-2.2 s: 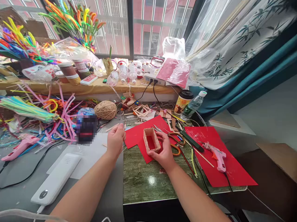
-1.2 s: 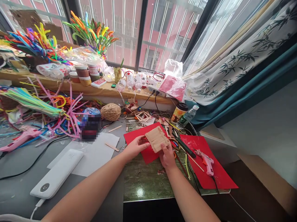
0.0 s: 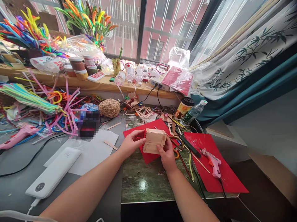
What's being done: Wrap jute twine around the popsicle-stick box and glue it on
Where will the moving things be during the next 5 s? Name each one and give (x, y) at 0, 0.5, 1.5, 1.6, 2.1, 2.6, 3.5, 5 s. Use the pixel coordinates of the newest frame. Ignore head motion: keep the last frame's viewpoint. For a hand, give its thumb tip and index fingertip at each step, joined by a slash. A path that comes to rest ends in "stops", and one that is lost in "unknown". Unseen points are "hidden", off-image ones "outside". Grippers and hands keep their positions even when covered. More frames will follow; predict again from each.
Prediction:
popsicle-stick box: (155, 141) (137, 122) (136, 123) (136, 123) (138, 122) (128, 116) (124, 119) (150, 142)
orange-handled scissors: (175, 146) (167, 138) (206, 150) (208, 154) (201, 162) (202, 164) stops
red paper sheet with a notched corner: (143, 137) (143, 137) (143, 137) (143, 137) (143, 137) (155, 139) (191, 116) (141, 163)
left hand: (147, 139)/(146, 131) (130, 124)/(133, 123) (129, 124)/(133, 123) (130, 124)/(134, 123) (131, 125)/(132, 124) (124, 125)/(126, 121) (116, 125)/(123, 117) (143, 153)/(148, 135)
right hand: (159, 145)/(163, 135) (164, 142)/(167, 134) (209, 156)/(208, 150) (212, 161)/(212, 155) (204, 169)/(204, 160) (142, 168)/(150, 149) (209, 120)/(203, 117) (167, 169)/(161, 167)

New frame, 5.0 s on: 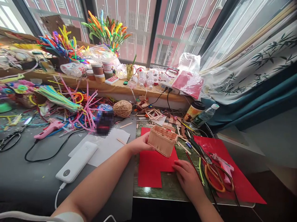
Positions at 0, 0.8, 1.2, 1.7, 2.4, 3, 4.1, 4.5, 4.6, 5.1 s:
popsicle-stick box: (162, 141) (165, 149) (164, 148) (160, 133) (167, 140) (169, 140) (165, 142) (165, 143) (165, 144) (165, 146)
red paper sheet with a notched corner: (154, 160) (162, 160) (162, 160) (169, 144) (162, 145) (163, 145) (166, 133) stops
left hand: (156, 151)/(160, 135) (161, 156)/(162, 143) (159, 156)/(161, 145) (157, 136)/(152, 128) (164, 153)/(160, 134) (162, 149)/(161, 134) (163, 151)/(163, 136) (161, 152)/(164, 138) (161, 152)/(165, 137) (160, 153)/(163, 140)
right hand: (178, 169)/(172, 166) (177, 175)/(174, 166) (168, 177)/(162, 172) (176, 159)/(173, 158) (176, 151)/(175, 150) (171, 153)/(176, 150) (177, 155)/(177, 154) (176, 155)/(176, 152) (175, 155)/(176, 151) (177, 155)/(177, 154)

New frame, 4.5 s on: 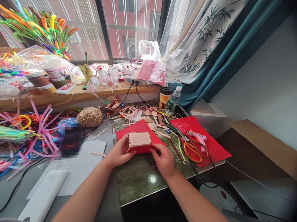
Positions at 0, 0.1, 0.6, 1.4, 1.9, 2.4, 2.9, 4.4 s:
popsicle-stick box: (139, 141) (139, 142) (139, 144) (138, 143) (140, 145) (139, 143) (140, 148) (155, 143)
red paper sheet with a notched corner: (138, 130) (138, 130) (137, 130) (138, 130) (139, 130) (133, 127) (132, 131) (131, 134)
left hand: (136, 152)/(137, 136) (137, 152)/(137, 135) (137, 153)/(137, 138) (136, 152)/(136, 137) (137, 152)/(137, 138) (135, 151)/(139, 141) (136, 153)/(136, 134) (128, 138)/(127, 128)
right hand: (151, 150)/(151, 146) (151, 150)/(151, 145) (152, 149)/(152, 147) (152, 149)/(151, 146) (152, 149)/(151, 145) (149, 151)/(152, 139) (148, 156)/(148, 144) (163, 143)/(162, 136)

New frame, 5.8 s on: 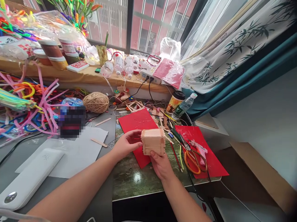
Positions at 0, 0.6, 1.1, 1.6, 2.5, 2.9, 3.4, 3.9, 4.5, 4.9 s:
popsicle-stick box: (153, 142) (151, 144) (151, 144) (151, 148) (149, 150) (149, 146) (152, 147) (151, 149) (152, 145) (141, 147)
left hand: (143, 144)/(142, 132) (141, 144)/(142, 131) (141, 143)/(141, 130) (139, 137)/(141, 132) (140, 135)/(142, 133) (143, 149)/(145, 130) (141, 151)/(148, 132) (142, 154)/(148, 133) (144, 139)/(146, 134) (140, 136)/(139, 131)
right hand: (151, 151)/(153, 139) (149, 154)/(155, 140) (150, 153)/(155, 140) (149, 155)/(159, 143) (149, 156)/(156, 147) (147, 156)/(160, 141) (149, 156)/(167, 139) (148, 157)/(164, 141) (149, 158)/(168, 143) (156, 153)/(154, 144)

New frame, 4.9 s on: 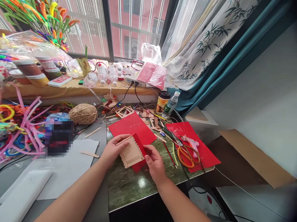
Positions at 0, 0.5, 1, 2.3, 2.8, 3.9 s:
popsicle-stick box: (131, 151) (127, 148) (130, 151) (139, 161) (138, 150) (134, 139)
left hand: (128, 141)/(128, 136) (128, 139)/(125, 136) (132, 146)/(129, 138) (141, 164)/(142, 150) (131, 145)/(130, 133) (133, 147)/(127, 133)
right hand: (146, 155)/(144, 146) (138, 158)/(138, 147) (139, 160)/(139, 149) (148, 154)/(144, 146) (145, 154)/(149, 143) (138, 173)/(134, 167)

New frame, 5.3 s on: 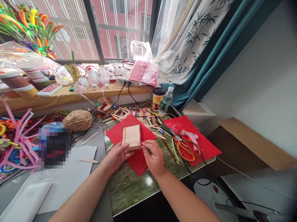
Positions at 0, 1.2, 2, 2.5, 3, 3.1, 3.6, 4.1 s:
popsicle-stick box: (132, 138) (121, 135) (110, 133) (113, 135) (116, 138) (117, 138) (119, 137) (120, 137)
orange-handled scissors: (183, 144) (179, 142) (143, 137) (143, 144) (144, 144) stops
left hand: (129, 143)/(133, 137) (124, 140)/(121, 134) (112, 136)/(109, 134) (116, 138)/(113, 134) (121, 142)/(116, 133) (122, 143)/(117, 134) (123, 142)/(118, 135) (123, 142)/(119, 136)
right hand: (144, 147)/(141, 144) (179, 151)/(182, 142) (138, 143)/(144, 138) (139, 153)/(146, 142) (142, 151)/(149, 143) stops

